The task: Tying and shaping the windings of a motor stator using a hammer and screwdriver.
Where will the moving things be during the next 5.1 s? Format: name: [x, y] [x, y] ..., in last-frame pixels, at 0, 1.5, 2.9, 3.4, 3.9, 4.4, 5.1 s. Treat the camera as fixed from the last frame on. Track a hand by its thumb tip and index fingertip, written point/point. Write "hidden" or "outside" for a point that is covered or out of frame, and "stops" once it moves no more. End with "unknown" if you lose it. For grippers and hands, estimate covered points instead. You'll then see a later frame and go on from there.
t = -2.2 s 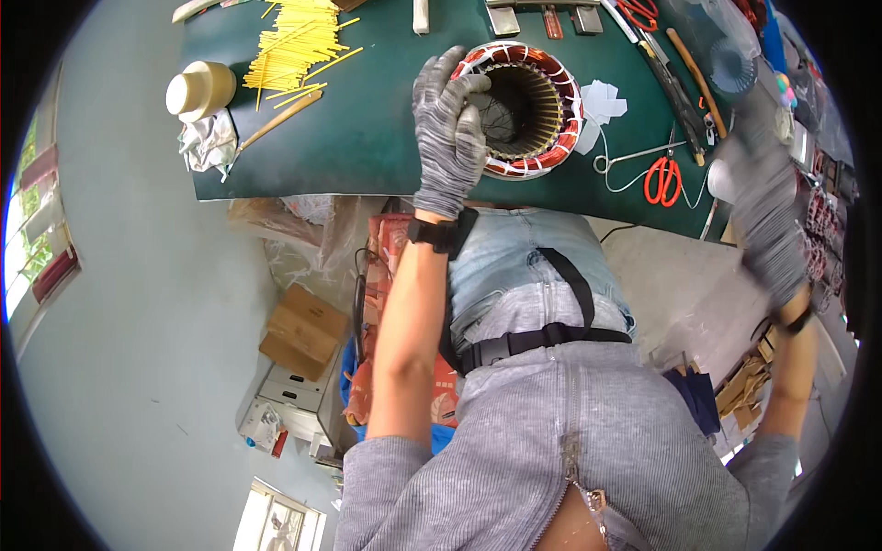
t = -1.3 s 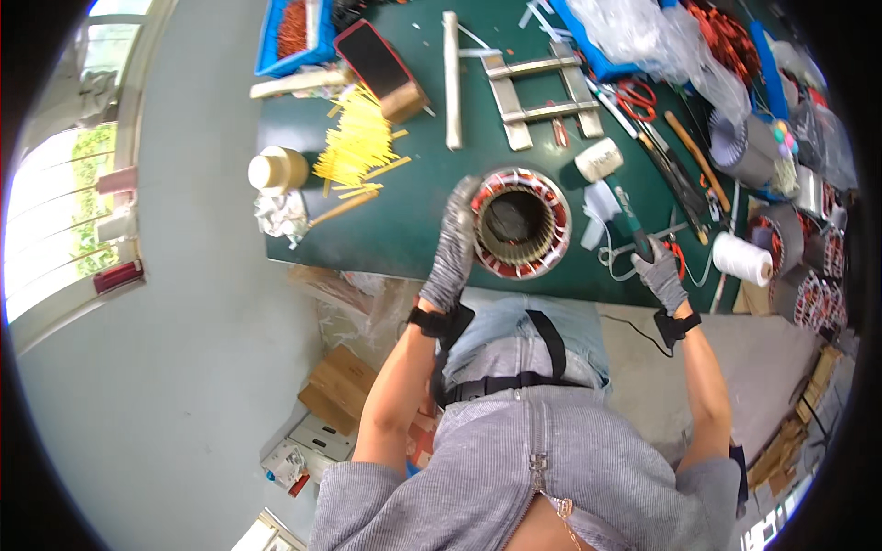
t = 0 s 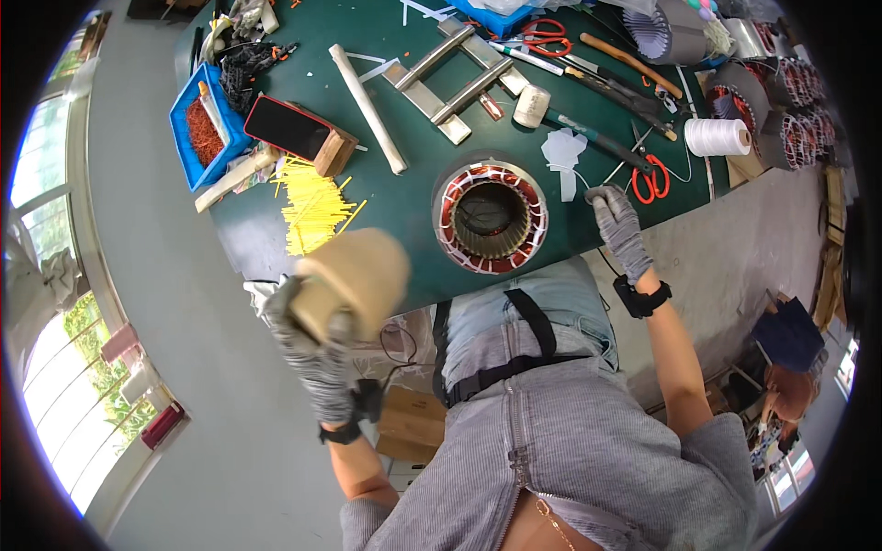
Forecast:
beige stepped shaping plug: [350, 285] [488, 216] [490, 214] [489, 213] [494, 213] [494, 218] [495, 228]
long white plastic bar: [368, 109] [368, 109] [480, 164] [474, 179] [460, 111] [475, 81] [474, 187]
left hand: [342, 308]/[294, 282] [515, 228]/[499, 201] [543, 236]/[514, 201] [537, 245]/[524, 205] [539, 269]/[550, 228] [552, 246]/[537, 212] [543, 269]/[547, 237]
right hand: [598, 200]/[590, 197] [597, 163]/[601, 139] [533, 170]/[533, 165] [539, 151]/[542, 137] [527, 133]/[528, 128] [529, 137]/[515, 125] [530, 167]/[518, 148]

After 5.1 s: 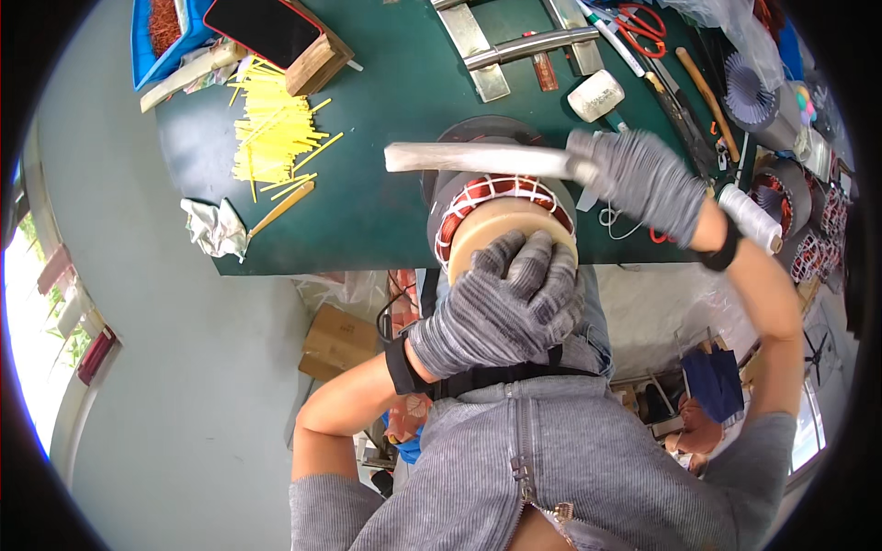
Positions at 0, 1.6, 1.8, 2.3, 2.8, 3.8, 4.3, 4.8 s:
white-headed mallet with green handle: [611, 116] [611, 116] [611, 116] [611, 116] [602, 85] [554, 127] outside [618, 44]
beige stepped shaping plug: [510, 237] [509, 233] [506, 228] [511, 262] stops
long white plastic bar: [489, 158] [470, 167] [483, 95] [683, 74] outside [485, 308] [292, 340] [224, 141]
left hand: [548, 310]/[570, 281] [533, 320]/[567, 290] [529, 323]/[562, 299] [429, 194]/[406, 128] [648, 112]/[625, 95] [590, 172]/[589, 197] [311, 286]/[309, 237] [249, 86]/[235, 86]
right hand: [575, 176]/[569, 145] [548, 153]/[551, 136] [568, 136]/[573, 126] [714, 86]/[625, 45] [561, 130]/[553, 96] [592, 167]/[587, 135] [543, 4]/outside [632, 100]/[620, 67]

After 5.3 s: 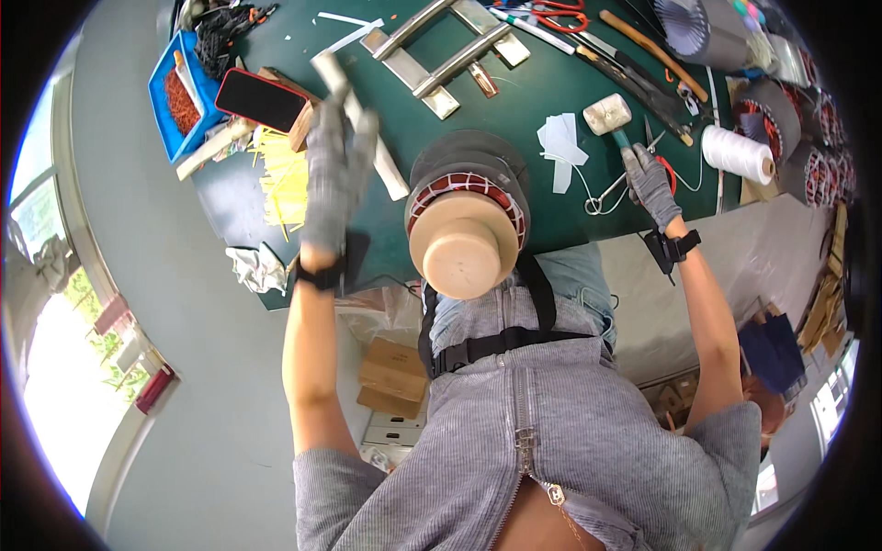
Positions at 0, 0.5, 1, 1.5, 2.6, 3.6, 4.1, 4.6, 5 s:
motor stator with copper windings: [467, 190] [467, 190] [467, 190] [471, 194] [467, 162] [460, 220] stops
white-headed mallet with green handle: [620, 138] [597, 112] [614, 94] [618, 110] stops
beige stepped shaping plug: [463, 245] [414, 286] [317, 262] [304, 270] stops
long white plastic bar: [361, 124] [348, 140] stops
left hand: [374, 120]/[344, 91] [436, 322]/[390, 281] [333, 263]/[293, 262] [533, 238]/[497, 236] [490, 244]/[481, 224] [476, 255]/[475, 224] [445, 245]/[423, 214] [485, 380]/[463, 351] [427, 419]/[431, 408]
right hand: [624, 150]/[626, 163] [597, 126]/[597, 128] [617, 111]/[624, 94] [561, 150]/[557, 139] [436, 237]/[459, 208] [478, 216]/[456, 157] [532, 113]/[503, 109] [598, 202]/[596, 178] [565, 221]/[560, 210]

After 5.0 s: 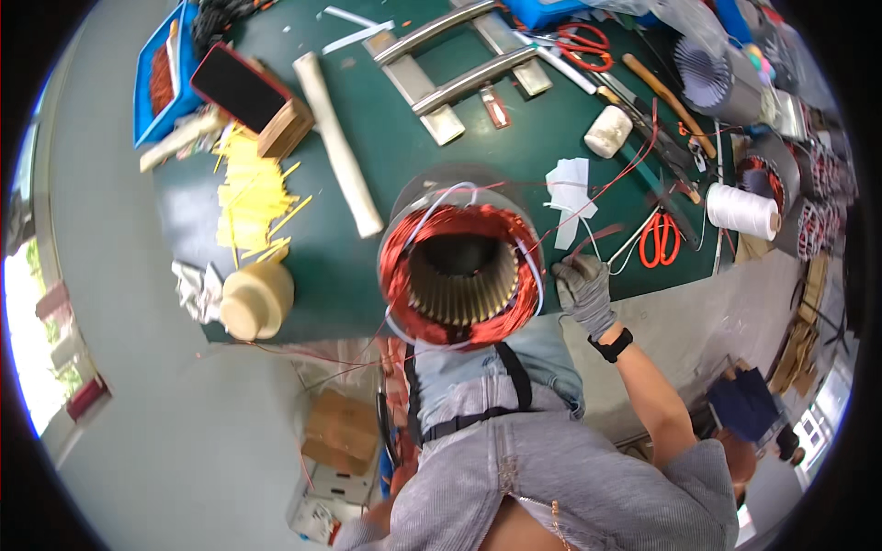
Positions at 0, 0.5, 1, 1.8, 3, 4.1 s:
motor stator with copper windings: [460, 262] [460, 262] [458, 257] [461, 279] [455, 279] [436, 266]
left hand: [379, 480]/[383, 470] [384, 343]/[393, 334] [490, 268]/[454, 261] [369, 309]/[334, 270] [479, 303]/[479, 301] [468, 306]/[478, 309]
right hand: [559, 282]/[555, 268] [562, 260]/[565, 247] [519, 173]/[510, 156] [598, 235]/[611, 223] [665, 121]/[675, 107] [681, 246]/[693, 236]

